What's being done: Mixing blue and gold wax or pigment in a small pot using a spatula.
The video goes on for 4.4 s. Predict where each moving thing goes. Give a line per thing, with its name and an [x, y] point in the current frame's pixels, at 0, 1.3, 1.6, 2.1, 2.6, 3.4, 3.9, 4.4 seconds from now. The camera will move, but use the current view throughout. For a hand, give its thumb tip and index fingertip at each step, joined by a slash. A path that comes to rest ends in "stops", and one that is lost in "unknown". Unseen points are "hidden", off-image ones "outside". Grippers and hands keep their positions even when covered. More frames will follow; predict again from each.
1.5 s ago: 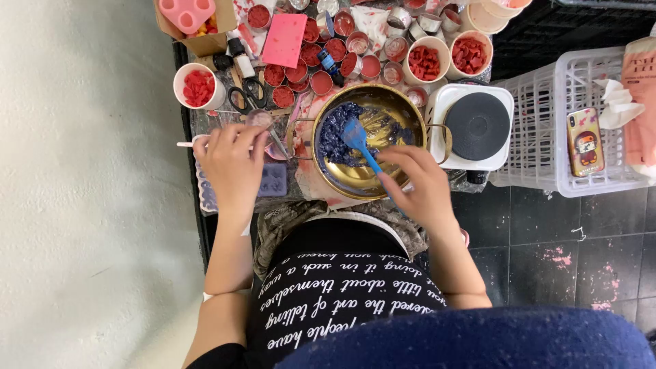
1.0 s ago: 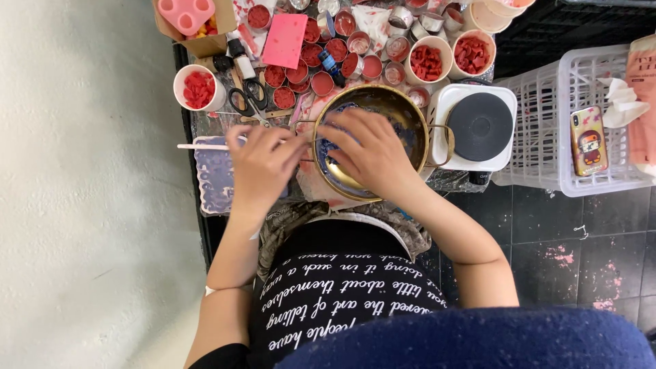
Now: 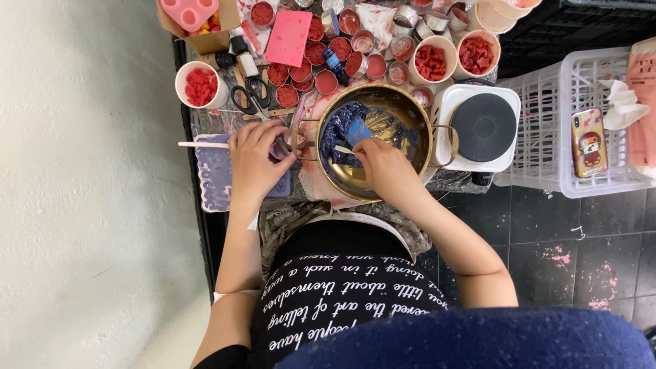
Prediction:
small metal tealight cup: [280, 149] [355, 155] [351, 150] [296, 140] [298, 141] [302, 145] [322, 151] [353, 151]
thin metal spatula: [347, 151] [375, 159] [383, 158] [364, 154] [349, 150] [349, 160] [377, 149] [379, 158]
left hand: [291, 153]/[285, 132] [362, 170]/[344, 132] [356, 166]/[341, 134] [304, 153]/[287, 130] [306, 155]/[287, 131] [310, 159]/[293, 134] [325, 166]/[312, 138] [352, 168]/[346, 138]
right hand: [357, 155]/[359, 149] [399, 169]/[394, 162] [409, 169]/[405, 163] [377, 123]/[380, 122] [361, 150]/[362, 150] [360, 163]/[361, 160] [391, 159]/[388, 152] [390, 166]/[393, 156]

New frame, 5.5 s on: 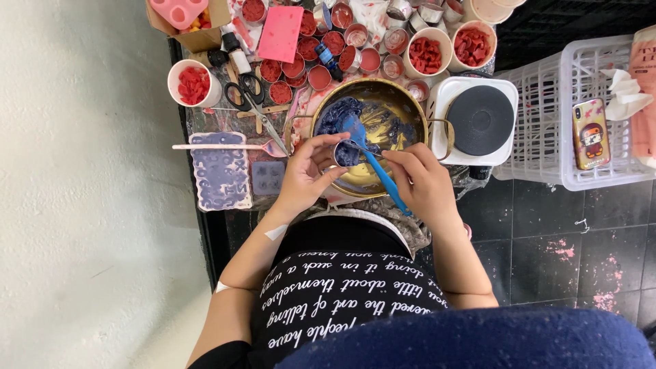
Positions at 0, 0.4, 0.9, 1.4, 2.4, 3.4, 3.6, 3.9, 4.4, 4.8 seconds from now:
small metal tealight cup: [346, 154] [344, 146] [340, 145] [340, 143] [346, 152] [340, 157] [339, 155] [338, 144] [341, 137] [345, 142]
left hand: [342, 169]/[337, 138] [343, 160]/[336, 136] [345, 155]/[341, 142] [341, 153]/[344, 142] [338, 162]/[342, 137] [323, 142]/[347, 139] [322, 138]/[345, 141] [322, 135]/[341, 132] [337, 152]/[334, 127] [340, 161]/[330, 128]
right hand: [390, 164]/[387, 153] [385, 168]/[380, 159] [381, 172]/[378, 168] [380, 177]/[374, 173] [385, 164]/[384, 158] [396, 158]/[390, 149] [394, 159]/[386, 149] [387, 169]/[379, 157] [383, 169]/[379, 163] [389, 163]/[388, 154]

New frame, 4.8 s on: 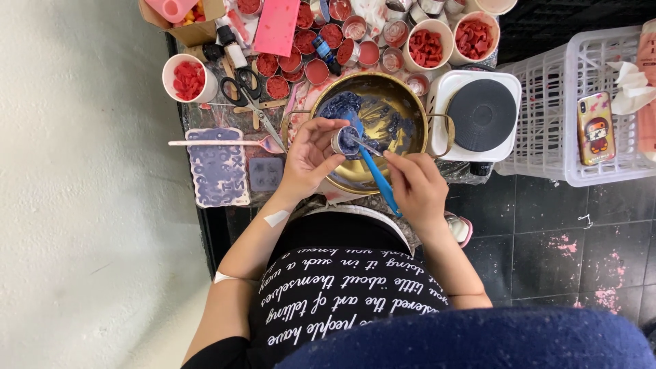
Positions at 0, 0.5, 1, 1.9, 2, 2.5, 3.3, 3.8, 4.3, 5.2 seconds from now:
small metal tealight cup: [346, 140] [339, 137] [343, 142] [337, 136] [336, 135] [344, 145] [340, 139] [338, 138] [332, 150] [349, 151]
thin metal spatula: [369, 148] [375, 151] [369, 149] [370, 159] [379, 154] [354, 144] [363, 147] [374, 148] [381, 145] [412, 143]
left hand: [341, 159]/[331, 125] [333, 154]/[324, 121] [337, 159]/[330, 124] [340, 148]/[336, 140] [340, 150]/[333, 136] [336, 158]/[337, 130] [328, 149]/[332, 121] [327, 147]/[333, 121] [312, 135]/[340, 133] [337, 139]/[353, 137]
right hand: [391, 162]/[390, 152] [395, 162]/[395, 153] [392, 159]/[390, 152] [387, 175]/[382, 169] [392, 171]/[386, 166] [375, 158]/[375, 150] [394, 162]/[388, 150] [400, 159]/[397, 152] [400, 157]/[396, 150] [413, 157]/[409, 154]

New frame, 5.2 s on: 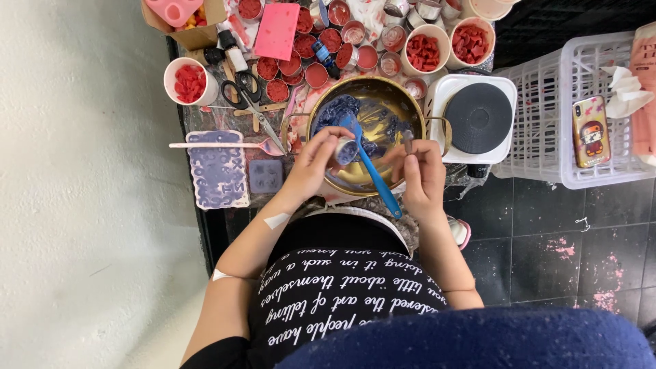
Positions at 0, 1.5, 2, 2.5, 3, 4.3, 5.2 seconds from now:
small metal tealight cup: [345, 152] hidden hidden [336, 22] stops
small metal tealight cup: [353, 33] hidden hidden [312, 91] [288, 129] [322, 141] [293, 129]
thin metal spatula: [408, 144] hidden [336, 127] [344, 145] hidden [349, 148] [336, 155]
left hand: [334, 141]/[349, 138] [376, 27]/[377, 25] [386, 48]/[372, 22] [329, 105]/[305, 58] [296, 141]/[285, 113] [327, 158]/[317, 118] [299, 144]/[285, 115]
right hand: [409, 157]/[405, 154] [378, 111]/[383, 114] [347, 127]/[346, 125] [358, 150]/[357, 147] [357, 149]/[360, 150] [375, 159]/[369, 145] [348, 157]/[347, 154]

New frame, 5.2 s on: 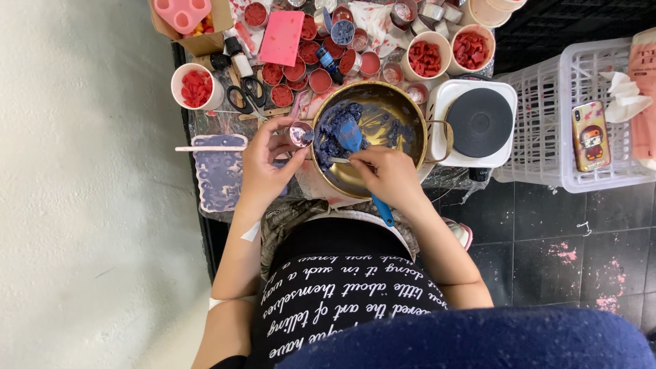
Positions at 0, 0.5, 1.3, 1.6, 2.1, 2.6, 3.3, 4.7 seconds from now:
small metal tealight cup: [300, 134] [334, 149] [309, 133] [311, 134] [311, 134] [344, 142] [344, 145] [287, 128]
thin metal spatula: [342, 160] [356, 149] [361, 163] [363, 167] [357, 155] [369, 149] [357, 153] hidden
left hand: [306, 149]/[293, 119] [334, 166]/[328, 132] [313, 149]/[304, 121] [313, 150]/[304, 121] [316, 152]/[307, 121] [348, 160]/[333, 124] [346, 162]/[333, 129] [291, 144]/[280, 114]
right hand: [354, 163]/[353, 159] [376, 160]/[371, 145] [361, 161]/[364, 161] [359, 168]/[358, 165] [372, 164]/[371, 157] [379, 159]/[379, 150] [373, 165]/[373, 152] [364, 151]/[362, 143]

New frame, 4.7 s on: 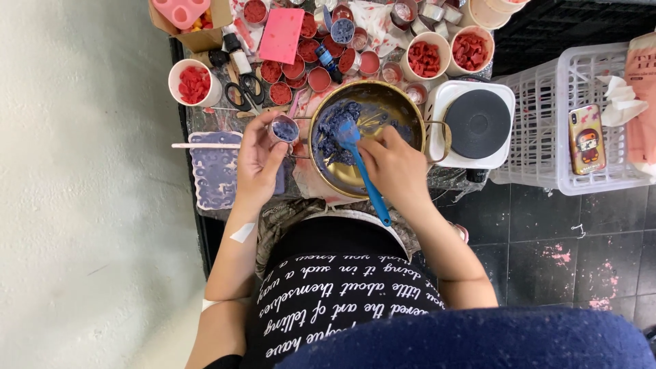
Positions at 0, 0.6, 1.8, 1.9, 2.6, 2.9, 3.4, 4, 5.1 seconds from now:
small metal tealight cup: [284, 129] [286, 133] [326, 144] [330, 145] [326, 142] [288, 131] [282, 133] [331, 145] [329, 146]
thin metal spatula: hidden [337, 149] [363, 152] [355, 148] [344, 157] [340, 157] [335, 158] [358, 150] [354, 155]
left hand: [288, 145]/[278, 115] [278, 141]/[275, 114] [308, 143]/[325, 129] [312, 143]/[328, 130] [306, 140]/[320, 126] [269, 131]/[283, 115] [268, 136]/[275, 118] [323, 154]/[325, 132] [330, 167]/[315, 139]
right hand: [361, 152]/[359, 145] [348, 152]/[347, 148] [387, 166]/[379, 155] [384, 163]/[376, 149] [374, 168]/[362, 157] [357, 160]/[355, 157] [347, 161]/[346, 155] [374, 156]/[371, 146] [376, 168]/[369, 156]

